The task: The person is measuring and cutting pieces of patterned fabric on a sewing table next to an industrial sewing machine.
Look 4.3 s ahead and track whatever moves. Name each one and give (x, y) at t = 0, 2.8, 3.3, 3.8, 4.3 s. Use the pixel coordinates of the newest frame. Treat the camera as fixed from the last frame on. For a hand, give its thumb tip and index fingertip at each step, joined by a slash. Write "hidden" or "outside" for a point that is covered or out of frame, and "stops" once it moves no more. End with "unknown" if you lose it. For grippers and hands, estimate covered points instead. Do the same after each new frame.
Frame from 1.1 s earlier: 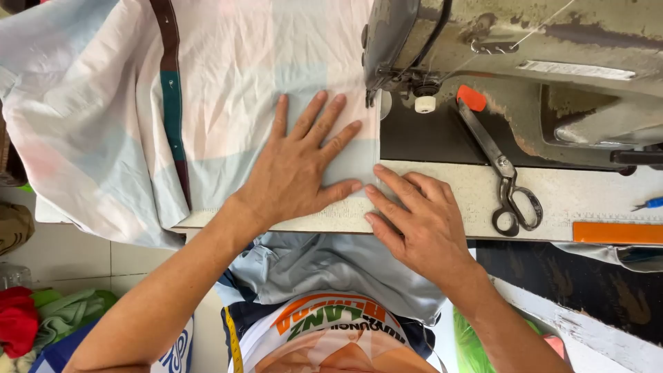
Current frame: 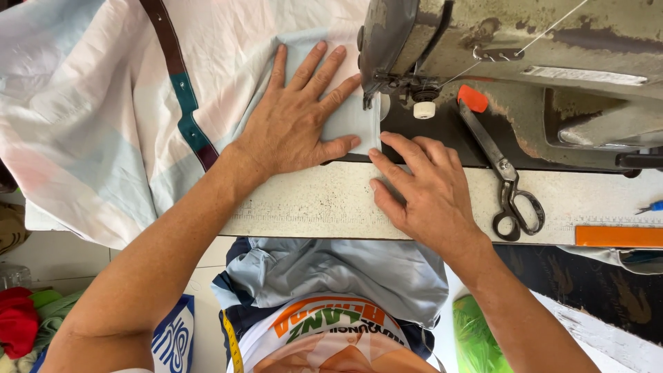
pastel checked shirt: (176, 98) (129, 102) (91, 138) (80, 144) (89, 152)
large metal tailor's scissors: (504, 170) (504, 170) (474, 250) (307, 234) (419, 252)
left hand: (361, 142)/(360, 72) (264, 72)/(230, 31) (238, 152)/(203, 101) (244, 165)/(198, 117) (260, 218)/(257, 182)
right hand: (375, 178)/(372, 153) (574, 205)/(574, 204) (485, 275)/(486, 229) (327, 263)/(325, 214) (419, 282)/(437, 227)

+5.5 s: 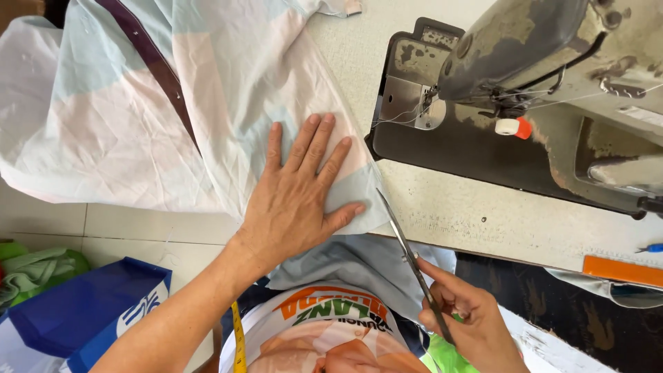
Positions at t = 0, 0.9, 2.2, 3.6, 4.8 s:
pastel checked shirt: (197, 109) (198, 113) (192, 120) (201, 124) (194, 117)
large metal tailor's scissors: (412, 264) (411, 251) (399, 240) (391, 211) (368, 172)
left hand: (367, 206)/(350, 136) (369, 220)/(352, 150) (349, 194)/(328, 111) (323, 141)/(330, 80) (314, 147)/(299, 68)
right hand: (418, 312)/(419, 259) (418, 304)/(419, 252) (402, 288)/(407, 237) (398, 265)/(400, 213) (370, 224)/(373, 174)

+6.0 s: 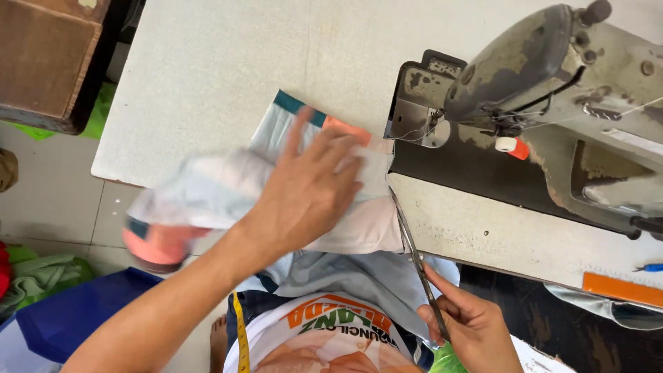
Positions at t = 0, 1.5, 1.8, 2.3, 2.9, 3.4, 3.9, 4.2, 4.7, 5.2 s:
pastel checked shirt: (280, 197) (296, 195) (296, 197) (295, 197) (292, 198) (293, 207) (298, 202) (292, 201) (293, 197) (300, 206)
large metal tailor's scissors: (415, 259) (402, 223) (400, 225) (390, 209) (386, 201) (380, 267) (380, 262) (370, 235) (365, 220) (517, 274)
thin strip of fabric: hidden hidden hidden hidden hidden (397, 197) (397, 197) (397, 197) (397, 197) (532, 270)
left hand: (365, 188)/(359, 175) (374, 195)/(359, 140) (373, 195)/(355, 140) (372, 199)/(355, 143) (372, 201)/(355, 143) (361, 157)/(355, 137) (360, 133)/(357, 138) (358, 127)/(351, 134) (360, 128)/(349, 135) (369, 151)/(353, 148)
right hand: (422, 312)/(429, 265) (399, 280)/(412, 230) (398, 277)/(409, 227) (386, 255)/(399, 208) (382, 248)/(394, 202) (389, 308)/(388, 268) (397, 306)/(385, 267) (402, 270)/(373, 238) (366, 249)/(366, 217) (500, 300)/(521, 279)

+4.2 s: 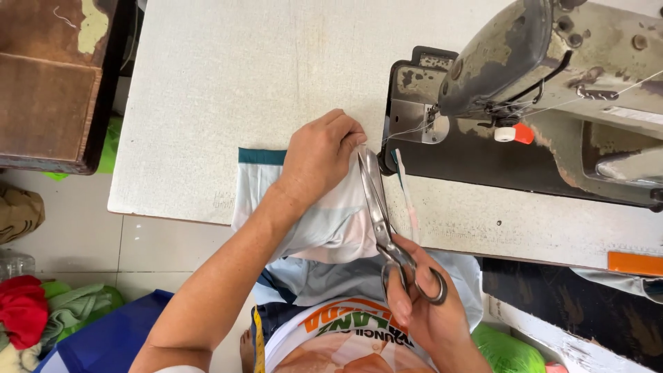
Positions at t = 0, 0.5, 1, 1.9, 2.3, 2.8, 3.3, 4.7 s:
pastel checked shirt: (306, 212) (307, 209) (315, 217) (299, 224) (298, 223) (297, 222) (301, 217) (273, 112)
large metal tailor's scissors: (386, 238) (380, 223) (542, 261) (576, 201) (574, 200) (573, 199) (539, 273) (583, 203)
thin strip of fabric: (407, 194) (407, 194) (557, 255) hidden hidden hidden hidden hidden
left hand: (362, 133)/(356, 139) (364, 133)/(355, 141) (375, 155)/(359, 154) (354, 160)/(354, 151) (349, 165)/(370, 152) (358, 180)/(375, 164) (343, 135)/(352, 132) outside
right hand: (422, 270)/(390, 240) (384, 252)/(380, 220) (527, 289)/(546, 266) (544, 237)/(570, 215) (541, 231)/(563, 210) (539, 232)/(562, 211) (562, 304)/(561, 261) (519, 267)/(507, 225)

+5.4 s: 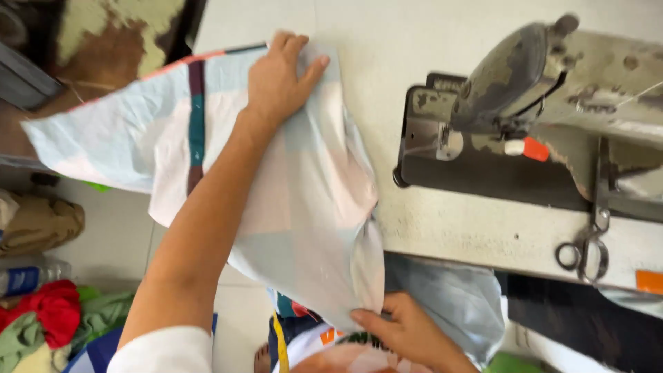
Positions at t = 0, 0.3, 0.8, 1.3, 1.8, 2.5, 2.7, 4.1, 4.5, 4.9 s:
pastel checked shirt: (259, 166) (258, 153) (254, 153) (264, 158) (260, 177) (345, 235) (389, 251) outside (370, 319) (321, 198)
left hand: (325, 59)/(306, 41) (320, 53)/(314, 58) (324, 46)/(317, 51) (344, 158)/(348, 178) (364, 208)/(360, 213) (349, 169)/(328, 147) (328, 162)/(325, 161) (419, 316)/(426, 312) unknown
right hand: (355, 314)/(358, 329) (386, 250)/(382, 241) (377, 204)/(374, 201) (390, 220)/(389, 217) (382, 221)/(365, 217) (444, 260)/(434, 254) (596, 333)/(594, 311) unknown

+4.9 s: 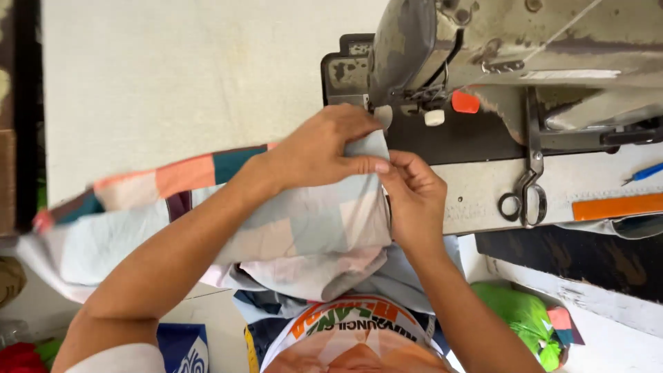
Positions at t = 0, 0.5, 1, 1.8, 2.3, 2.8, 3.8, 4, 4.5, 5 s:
pastel checked shirt: (249, 223) (263, 217) (260, 207) (279, 211) (306, 216) (305, 223) (300, 212) (299, 212) (301, 219) (306, 216)
left hand: (383, 161)/(371, 132) (379, 172)/(377, 171) (377, 153)/(375, 157) (367, 147)/(359, 140) (357, 145)/(348, 148) (366, 158)/(363, 154) (380, 159)/(367, 122) (379, 159)/(366, 122) (378, 161)/(365, 125) (289, 207)/(270, 178)
right hand: (383, 163)/(382, 158) (390, 149)/(385, 144) (400, 123)/(402, 117) (375, 190)/(375, 160) (376, 191)/(375, 152) (375, 194)/(374, 156) (405, 101)/(402, 103) (411, 106)/(410, 114) (607, 131)/(595, 134) (405, 266)/(399, 253)

